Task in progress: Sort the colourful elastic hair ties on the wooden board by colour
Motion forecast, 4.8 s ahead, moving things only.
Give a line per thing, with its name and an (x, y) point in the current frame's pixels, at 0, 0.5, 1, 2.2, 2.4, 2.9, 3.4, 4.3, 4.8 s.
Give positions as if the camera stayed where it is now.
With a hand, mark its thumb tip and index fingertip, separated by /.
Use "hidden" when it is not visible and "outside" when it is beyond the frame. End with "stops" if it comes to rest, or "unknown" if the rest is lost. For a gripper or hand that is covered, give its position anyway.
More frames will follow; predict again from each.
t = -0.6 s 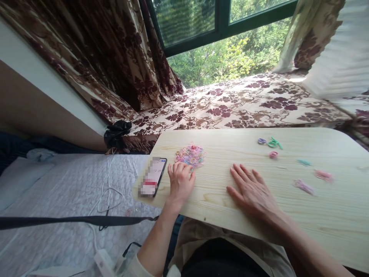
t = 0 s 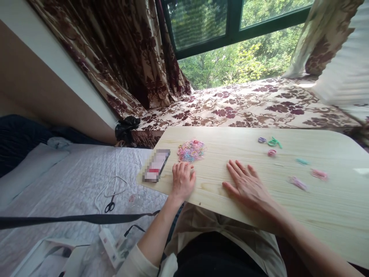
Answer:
thin lilac hair tie: hidden hidden hidden hidden hidden (192, 177) (211, 178) (298, 180) (296, 179)
left hand: (193, 171)/(195, 167) (195, 173)/(195, 172) (190, 175)/(190, 173) (184, 173)/(186, 174) (183, 173)/(185, 175) (191, 173)/(193, 177) (208, 177)/(212, 180) (211, 175)/(214, 177) (210, 175)/(213, 177)
right hand: (225, 181)/(226, 164) (226, 179)/(227, 163) (225, 182)/(224, 165) (228, 183)/(224, 167) (229, 182)/(225, 167) (228, 180)/(225, 170) (220, 179)/(216, 175) (305, 182)/(303, 183) (302, 179)/(300, 182)

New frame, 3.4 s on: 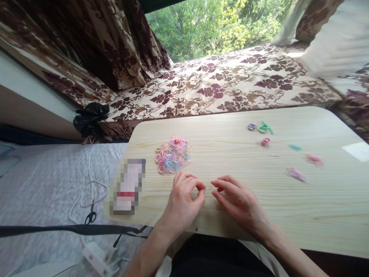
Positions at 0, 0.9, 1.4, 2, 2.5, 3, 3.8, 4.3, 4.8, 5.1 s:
thin lilac hair tie: (204, 189) (306, 180) (301, 176) hidden hidden hidden hidden hidden hidden hidden
thin lilac hair tie: hidden hidden hidden hidden hidden (175, 175) (183, 186) (191, 190) (210, 193) (256, 183)
left hand: (200, 187)/(206, 191) (204, 183)/(208, 185) (203, 183)/(207, 184) (182, 176)/(185, 177) (169, 177)/(174, 173) (173, 182)/(176, 174) (179, 187)/(183, 185) (186, 188)/(189, 193) (203, 192)/(206, 197) (197, 186)/(201, 187)
right hand: (217, 190)/(210, 185) (317, 184)/(311, 183) (310, 178)/(304, 177) (247, 182)/(240, 180) (222, 185)/(218, 182) (224, 185)/(218, 184) (222, 186)/(218, 183) (219, 190)/(213, 187) (219, 191)/(214, 194) (262, 185)/(258, 184)

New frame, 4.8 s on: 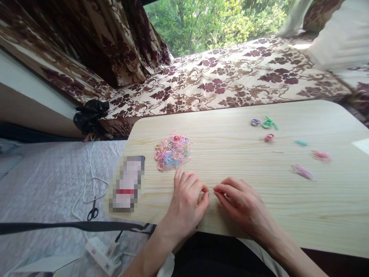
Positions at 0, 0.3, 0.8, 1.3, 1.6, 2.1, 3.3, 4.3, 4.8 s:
thin lilac hair tie: (211, 190) (259, 180) (308, 174) hidden hidden hidden hidden hidden hidden
thick mustard yellow hair tie: hidden hidden hidden hidden hidden hidden (196, 167) (213, 179) (255, 172)
left hand: (204, 189)/(207, 195) (197, 183)/(201, 184) (196, 182)/(199, 179) (184, 179)/(187, 171) (185, 172)/(185, 159) (181, 168)/(179, 157) (196, 169)/(200, 170) (196, 177)/(202, 176) (204, 179)/(209, 177)
right hand: (220, 189)/(215, 191) (265, 183)/(262, 182) (315, 176)/(313, 175) (233, 188)/(228, 183) (227, 187)/(224, 184) (228, 187)/(224, 186) (230, 187)/(224, 185) (219, 178)/(217, 182) (263, 172)/(259, 173)

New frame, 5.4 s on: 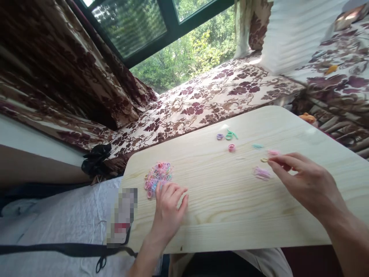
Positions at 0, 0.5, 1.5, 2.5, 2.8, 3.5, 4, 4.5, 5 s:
thick mustard yellow hair tie: (265, 160) (273, 149) (244, 135) stops
thin lilac hair tie: hidden hidden (174, 189) (177, 193) (177, 198) (182, 200) (192, 203) (222, 192) (260, 175)
left hand: (183, 193)/(187, 191) (190, 183)/(193, 179) (171, 186)/(175, 183) (175, 199)/(181, 191) (170, 203)/(176, 195) (176, 200)/(179, 205) (187, 202)/(189, 207) stops
right hand: (271, 161)/(268, 158) (280, 147)/(275, 149) (240, 147)/(239, 148) (200, 188)/(200, 190) (201, 189)/(201, 189) (200, 188)/(200, 189) (198, 200)/(194, 197) (225, 193)/(223, 194) (266, 176)/(266, 175)

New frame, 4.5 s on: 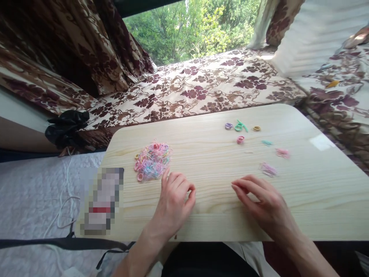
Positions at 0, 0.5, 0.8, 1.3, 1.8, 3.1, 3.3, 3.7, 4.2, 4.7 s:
thin lilac hair tie: (232, 185) (272, 171) (273, 170) hidden hidden hidden hidden hidden hidden hidden
thin lilac hair tie: hidden hidden hidden (167, 176) (169, 177) (178, 185) (183, 186) (189, 189) stops
left hand: (191, 187)/(194, 194) (191, 189)/(193, 195) (190, 188)/(192, 195) (173, 190)/(178, 185) (172, 188)/(174, 176) (172, 183)/(174, 190) (177, 182)/(179, 189) (185, 187)/(188, 193) (186, 189)/(189, 189) (187, 188)/(187, 185)
right hand: (236, 185)/(233, 186) (280, 174)/(277, 173) (285, 173)/(282, 171) (207, 185)/(203, 184) (202, 184)/(199, 183) (201, 182)/(199, 182) (203, 183)/(199, 183) (201, 185)/(196, 182) (198, 189)/(193, 181) (199, 188)/(195, 183)

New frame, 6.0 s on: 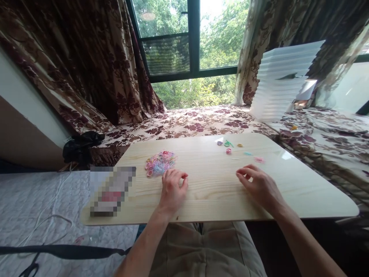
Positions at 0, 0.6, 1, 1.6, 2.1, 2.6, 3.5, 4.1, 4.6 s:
thin lilac hair tie: (236, 172) (254, 170) hidden hidden hidden hidden hidden hidden hidden
thin peach hair tie: hidden hidden hidden hidden hidden hidden (170, 176) (173, 182) (173, 182)
left hand: (185, 178)/(188, 179) (185, 177)/(188, 179) (185, 177)/(188, 179) (159, 175)/(164, 173) (167, 176)/(168, 169) (164, 177)/(167, 175) (167, 177)/(169, 179) (166, 178)/(170, 177) (163, 180)/(169, 181)
right hand: (237, 172)/(236, 175) (255, 170)/(254, 171) (208, 176)/(205, 178) stops

